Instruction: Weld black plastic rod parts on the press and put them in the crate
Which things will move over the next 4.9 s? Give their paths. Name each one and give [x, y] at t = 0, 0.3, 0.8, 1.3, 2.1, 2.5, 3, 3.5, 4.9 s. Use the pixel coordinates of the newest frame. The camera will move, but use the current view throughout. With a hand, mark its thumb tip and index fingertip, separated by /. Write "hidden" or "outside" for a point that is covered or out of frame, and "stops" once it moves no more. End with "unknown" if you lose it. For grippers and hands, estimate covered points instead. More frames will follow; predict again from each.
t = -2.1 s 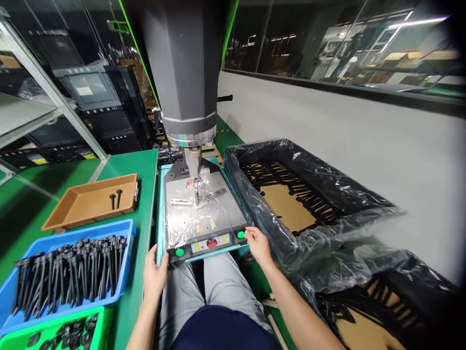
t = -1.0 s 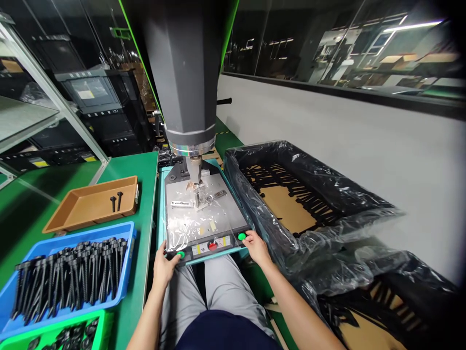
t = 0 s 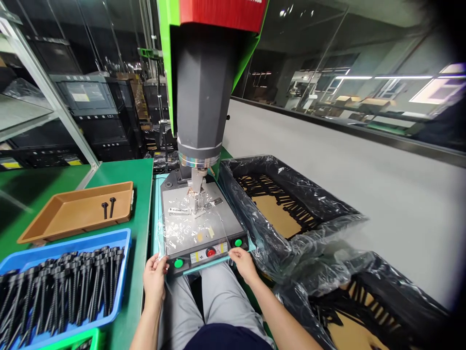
clear plastic film sheet: [195, 227] [196, 227] [198, 240] [201, 252] [207, 277] stops
black plastic rod: [197, 193] [197, 193] [197, 193] [197, 193] [197, 193] [197, 193] [199, 191] [204, 203] [177, 276]
left hand: [167, 256]/[161, 254] [167, 257]/[162, 253] [170, 259]/[162, 251] [174, 278]/[164, 270] [179, 299]/[168, 292] [182, 291]/[178, 278] [183, 282]/[184, 273] [184, 281]/[184, 271] [181, 295]/[186, 292]
right hand: [230, 252]/[229, 252] [233, 256]/[232, 258] [240, 268]/[239, 271] [249, 290]/[249, 293] [255, 297]/[254, 294] [243, 251]/[239, 246] [199, 193]/[196, 189] [198, 205]/[200, 199] [172, 282]/[175, 272]

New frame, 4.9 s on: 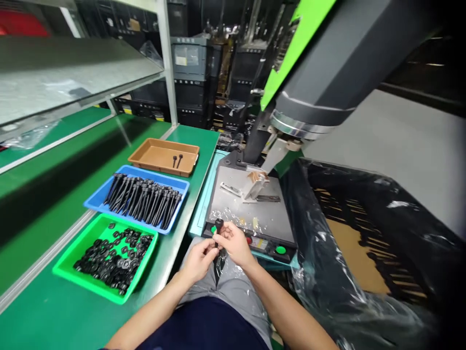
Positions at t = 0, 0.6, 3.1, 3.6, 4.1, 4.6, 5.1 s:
black plastic rod: [216, 234] [148, 208] hidden hidden hidden hidden hidden
black plastic rod: hidden hidden [385, 348] [242, 256] [245, 257] [253, 269] [273, 191]
small black plastic cap: hidden hidden [237, 239] [249, 245] [249, 245] [252, 242] [282, 179]
left hand: [218, 249]/[220, 250] [154, 211]/[154, 210] [234, 241]/[229, 234] [243, 248]/[240, 243] [243, 245]/[243, 241] [249, 248]/[249, 241] [240, 254]/[241, 249]
right hand: [214, 235]/[218, 230] [238, 238]/[241, 226] [357, 314]/[336, 310] [248, 257]/[249, 272] [250, 256]/[247, 265] [253, 242]/[242, 247] [274, 183]/[276, 181]

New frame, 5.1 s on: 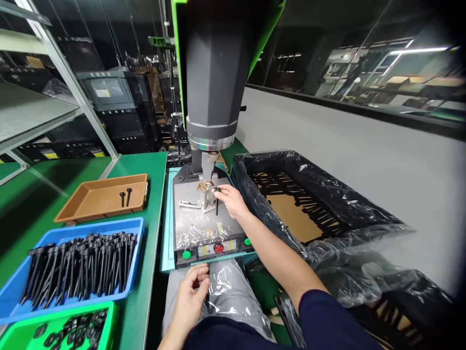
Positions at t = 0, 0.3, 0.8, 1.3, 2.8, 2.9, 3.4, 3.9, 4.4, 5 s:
clear plastic film sheet: [215, 268] [215, 268] [215, 268] [215, 268] [214, 258] [214, 256] [207, 238] [191, 200] [192, 192] [193, 206]
black plastic rod: [217, 200] [209, 196] [207, 193] stops
small black plastic cap: [217, 189] [209, 184] [207, 183] [209, 184] [208, 185] [208, 185] [208, 185] [208, 185] hidden hidden
left hand: [208, 277]/[209, 270] [203, 282]/[207, 284] [200, 283]/[205, 282] [204, 276]/[208, 274] [176, 221]/[172, 221] [178, 222]/[174, 221] [168, 202]/[165, 204] [159, 176]/[157, 178] [159, 174]/[158, 176] [157, 179]/[155, 180]
right hand: [214, 193]/[216, 190] [207, 187]/[208, 184] [205, 184]/[205, 180] [217, 187]/[215, 183] [229, 216]/[230, 212] [230, 216]/[229, 216] [226, 197]/[227, 198] [212, 170]/[215, 172] [212, 171]/[214, 171] [210, 173]/[212, 172]

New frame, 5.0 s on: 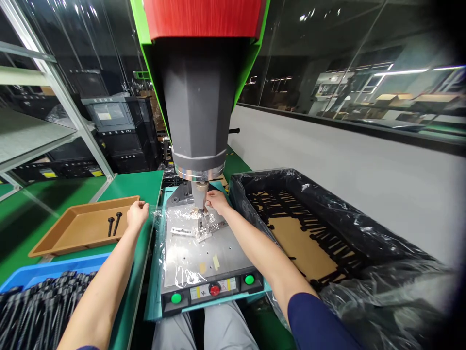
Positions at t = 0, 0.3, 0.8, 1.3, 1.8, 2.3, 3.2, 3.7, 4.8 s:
clear plastic film sheet: [183, 238] [188, 245] [188, 248] [191, 250] [194, 253] [193, 251] [197, 249] stops
left hand: [148, 203]/[146, 204] [182, 213]/[182, 208] [210, 228]/[209, 212] [210, 227]/[210, 213] [211, 227]/[210, 213] [208, 230]/[211, 214] [207, 250]/[208, 238] [206, 245]/[206, 236] [209, 230]/[210, 214]
right hand: [205, 197]/[207, 196] [205, 198]/[206, 196] [205, 196]/[206, 197] [216, 200]/[217, 199] [213, 200]/[215, 199] [207, 200]/[210, 192] [210, 206]/[213, 200] [213, 206]/[213, 201] [212, 207]/[213, 207]

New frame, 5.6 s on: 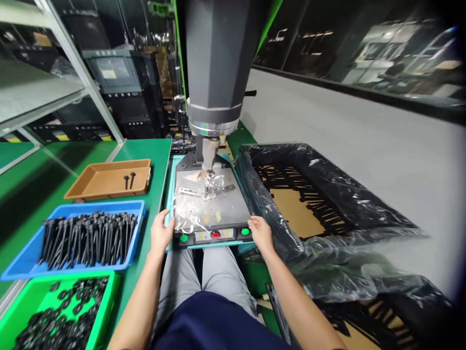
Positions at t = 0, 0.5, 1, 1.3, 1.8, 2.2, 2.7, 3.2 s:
clear plastic film sheet: [197, 202] [197, 202] [197, 202] [197, 202] [197, 202] [197, 202] [198, 211] [203, 218]
left hand: [174, 218]/[170, 210] [180, 238]/[171, 226] [180, 236]/[172, 226] [179, 237]/[170, 226] [177, 233]/[165, 226] [173, 229]/[169, 222] [175, 237]/[171, 229] [180, 245]/[177, 244]
right hand: [248, 219]/[250, 217] [248, 231]/[252, 221] [248, 230]/[252, 219] [247, 230]/[252, 219] [240, 236]/[248, 227] [225, 245]/[233, 237] [220, 249]/[222, 250] [231, 255]/[232, 254]

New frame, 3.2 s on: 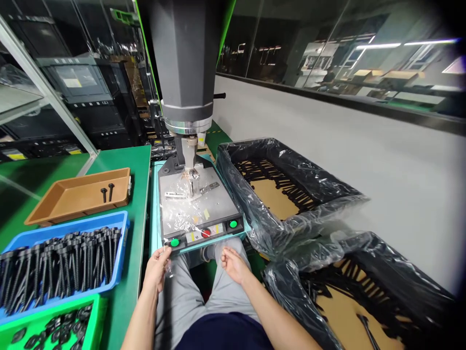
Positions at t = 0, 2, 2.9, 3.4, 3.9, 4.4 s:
clear plastic film sheet: [192, 220] [196, 246] stops
black plastic rod: [192, 179] [193, 176] [200, 183] [186, 228] [153, 269] [67, 271]
small black plastic cap: [192, 173] [192, 172] [208, 182] [193, 217] [156, 254] hidden
right hand: [224, 249]/[224, 249] [194, 173]/[191, 170] [199, 187]/[200, 180] [190, 222]/[194, 215] [174, 235]/[169, 237] [190, 249]/[190, 254]

